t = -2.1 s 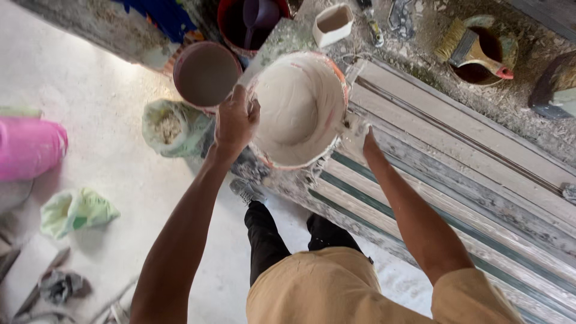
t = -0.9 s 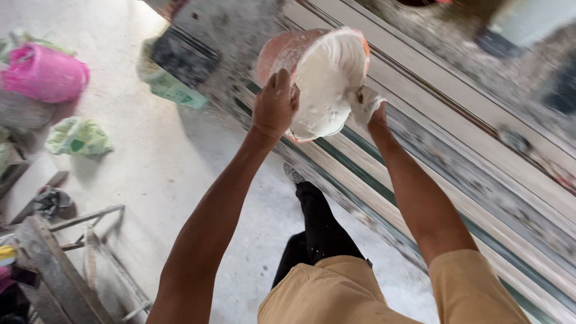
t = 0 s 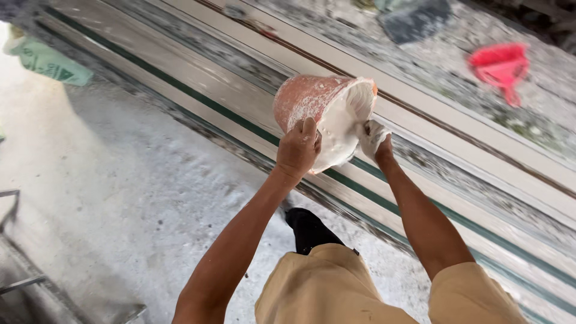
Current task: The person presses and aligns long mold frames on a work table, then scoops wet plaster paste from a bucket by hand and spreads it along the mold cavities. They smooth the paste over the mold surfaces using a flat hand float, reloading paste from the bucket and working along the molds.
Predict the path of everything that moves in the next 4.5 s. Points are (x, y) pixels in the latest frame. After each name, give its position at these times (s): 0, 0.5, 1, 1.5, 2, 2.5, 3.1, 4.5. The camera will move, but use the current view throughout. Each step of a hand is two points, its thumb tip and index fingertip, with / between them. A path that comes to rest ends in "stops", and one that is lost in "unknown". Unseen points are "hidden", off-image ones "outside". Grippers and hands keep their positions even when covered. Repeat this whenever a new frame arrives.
orange plaster-coated bucket: (326, 120) (492, 202) outside (538, 245) (325, 133) (128, 32) outside outside
left hand: (316, 133)/(310, 128) (489, 225)/(493, 220) outside (541, 293)/(540, 296) (317, 172)/(316, 173) (127, 70)/(118, 72) outside outside
right hand: (356, 119)/(362, 124) (519, 202)/(523, 208) outside (546, 260)/(540, 260) (342, 142)/(345, 151) (148, 47)/(156, 59) outside outside

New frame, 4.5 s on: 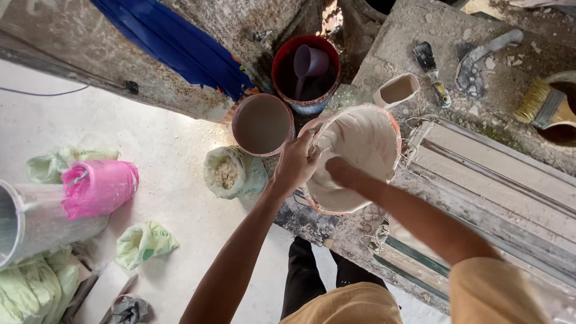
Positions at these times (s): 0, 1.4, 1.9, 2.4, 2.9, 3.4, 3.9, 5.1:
orange plaster-coated bucket: (351, 159) (331, 154) (340, 168) (364, 191) (369, 193) (375, 198) (384, 187) (352, 159)
left hand: (318, 148)/(315, 135) (290, 167)/(289, 140) (296, 168)/(297, 168) (329, 174)/(330, 161) (342, 174)/(344, 159) (358, 181)/(356, 171) (368, 166)/(371, 152) (301, 224)/(301, 225)
right hand: (303, 163)/(300, 157) (428, 247)/(407, 236) outside (335, 162)/(344, 143) (354, 164)/(342, 149) (353, 181)/(350, 166) (339, 179)/(341, 172) (442, 217)/(432, 223)

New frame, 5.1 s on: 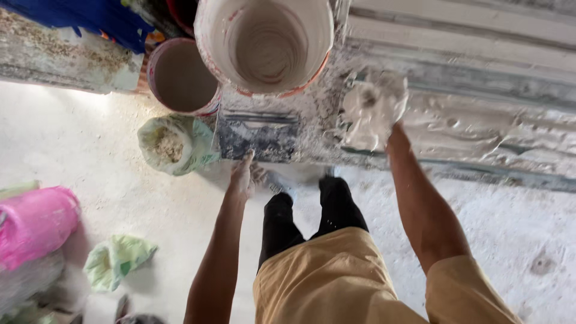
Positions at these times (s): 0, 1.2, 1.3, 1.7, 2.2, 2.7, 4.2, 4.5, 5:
dark flat rectangular plaster scraper: (257, 137) (303, 171) (306, 163) (322, 146) (328, 127) (368, 101) (452, 93) (512, 101) outside
left hand: (252, 144)/(254, 149) (308, 201)/(311, 197) (310, 195)/(314, 191) (328, 176)/(329, 172) (332, 159)/(333, 162) (379, 119)/(368, 107) (472, 99)/(441, 84) (535, 103)/(497, 90) outside
right hand: (379, 79)/(373, 90) (352, 91)/(351, 68) (334, 87)/(334, 66) (353, 132)/(336, 104) (361, 151)/(343, 131) (356, 81)/(355, 89) (410, 112)/(401, 94) (458, 121)/(447, 100) (552, 132)/(536, 116)

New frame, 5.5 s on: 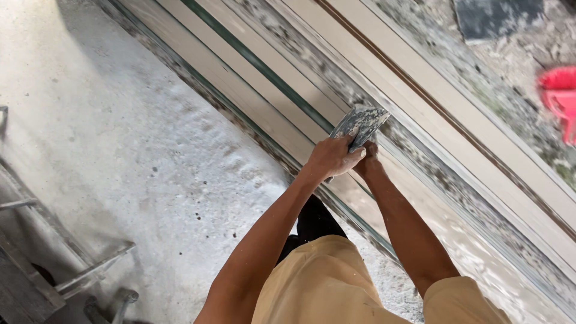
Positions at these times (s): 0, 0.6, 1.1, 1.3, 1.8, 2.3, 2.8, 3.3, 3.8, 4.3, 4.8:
dark flat rectangular plaster scraper: (358, 131) (464, 227) (534, 300) outside outside (376, 310) (261, 256) (226, 207) (163, 74) outside outside
left hand: (367, 150)/(355, 131) (485, 256)/(464, 225) outside/(527, 307) outside outside outside/(360, 318) (242, 281)/(238, 274) (207, 223)/(208, 211) (137, 70)/(149, 65) outside outside
right hand: (340, 150)/(341, 134) (434, 234)/(436, 219) (496, 306)/(511, 282) outside/(531, 304) (512, 318)/outside (487, 302)/(522, 279) (364, 152)/(382, 141) (514, 277)/(525, 284) (209, 9)/outside outside outside

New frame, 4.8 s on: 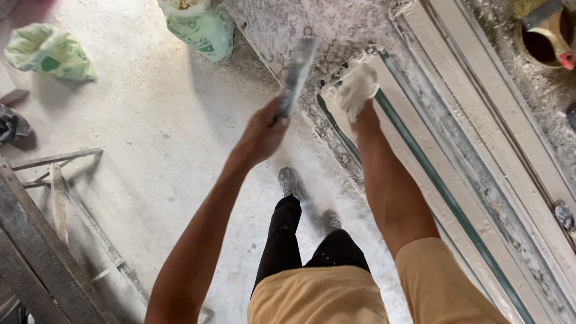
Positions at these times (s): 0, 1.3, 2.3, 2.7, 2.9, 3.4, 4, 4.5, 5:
dark flat rectangular plaster scraper: (296, 79) (369, 100) (389, 132) (429, 195) (451, 233) outside outside outside outside
left hand: (285, 120)/(291, 98) (379, 131)/(373, 107) (395, 159)/(383, 137) (440, 227)/(421, 194) (466, 271)/(443, 232) outside outside outside outside
right hand: (372, 57)/(357, 74) (376, 100)/(354, 84) (371, 126)/(364, 114) (391, 195)/(399, 177) (411, 235)/(417, 215) (467, 317)/(470, 297) outside outside outside

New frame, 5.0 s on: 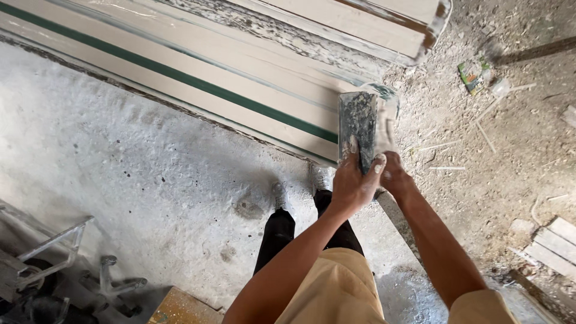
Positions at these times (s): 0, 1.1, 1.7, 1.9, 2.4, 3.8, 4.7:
dark flat rectangular plaster scraper: (358, 129) (406, 100) (94, 134) (42, 143) outside outside outside
left hand: (378, 160)/(367, 157) (387, 105)/(396, 111) (88, 157)/(98, 148) (39, 165)/(49, 156) outside outside outside
right hand: (355, 161)/(356, 147) (551, 76)/(544, 80) (321, 7)/(311, 14) (178, 14)/outside outside outside outside

